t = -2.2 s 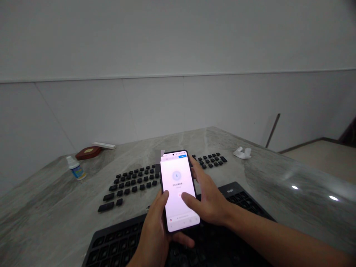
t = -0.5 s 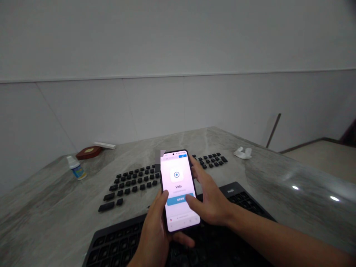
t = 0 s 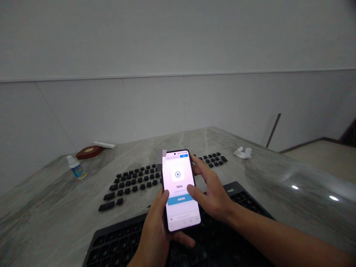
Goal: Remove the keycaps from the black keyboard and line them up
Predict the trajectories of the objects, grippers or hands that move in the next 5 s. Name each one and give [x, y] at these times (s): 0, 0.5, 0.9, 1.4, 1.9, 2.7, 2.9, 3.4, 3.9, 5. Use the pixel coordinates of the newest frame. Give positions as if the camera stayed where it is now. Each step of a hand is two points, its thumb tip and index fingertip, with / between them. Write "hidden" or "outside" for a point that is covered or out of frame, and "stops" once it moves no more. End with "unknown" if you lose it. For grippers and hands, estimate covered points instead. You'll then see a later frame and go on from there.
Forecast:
black smartphone: [181, 191] [181, 191] [180, 191] [180, 191] [180, 191] [171, 187] [171, 186] [171, 187] [171, 186] [178, 190]
left hand: [169, 190]/[178, 186] [169, 189]/[177, 185] [169, 190]/[176, 185] [174, 191]/[176, 184] [173, 193]/[177, 185] [163, 189]/[164, 178] [164, 190]/[164, 178] [164, 190]/[166, 180] [163, 191]/[164, 181] [171, 192]/[172, 181]
right hand: [189, 186]/[187, 154] [190, 188]/[187, 153] [188, 197]/[187, 153] [188, 197]/[187, 154] [189, 195]/[187, 154] [189, 207]/[181, 162] [190, 211]/[182, 161] [191, 212]/[182, 161] [190, 211]/[181, 160] [191, 180]/[186, 162]

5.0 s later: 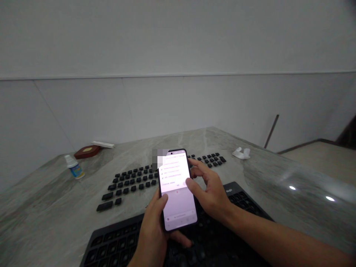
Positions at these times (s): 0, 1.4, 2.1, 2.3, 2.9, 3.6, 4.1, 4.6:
right hand: [189, 179]/[185, 161] [189, 172]/[189, 167] [191, 185]/[188, 165] [191, 185]/[187, 164] [190, 172]/[189, 168] [191, 183]/[186, 167] stops

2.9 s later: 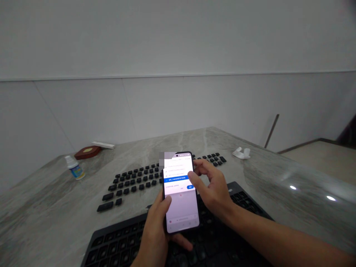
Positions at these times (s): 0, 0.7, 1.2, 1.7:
right hand: [190, 173]/[189, 168] [191, 183]/[187, 167] stops

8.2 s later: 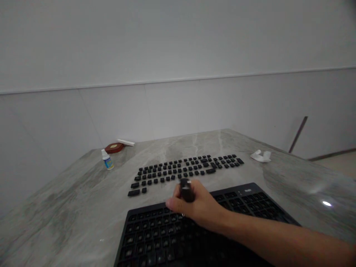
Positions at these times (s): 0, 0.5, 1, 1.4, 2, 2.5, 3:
black-handled wire keycap puller: [186, 193] [178, 229] [178, 237] [179, 224] [163, 249] [168, 256] [164, 243]
right hand: [165, 205]/[173, 208] [152, 242]/[150, 250] [158, 264]/[150, 260] [156, 243]/[151, 237] [154, 260]/[154, 245] [156, 255]/[164, 246] [152, 244]/[165, 250]

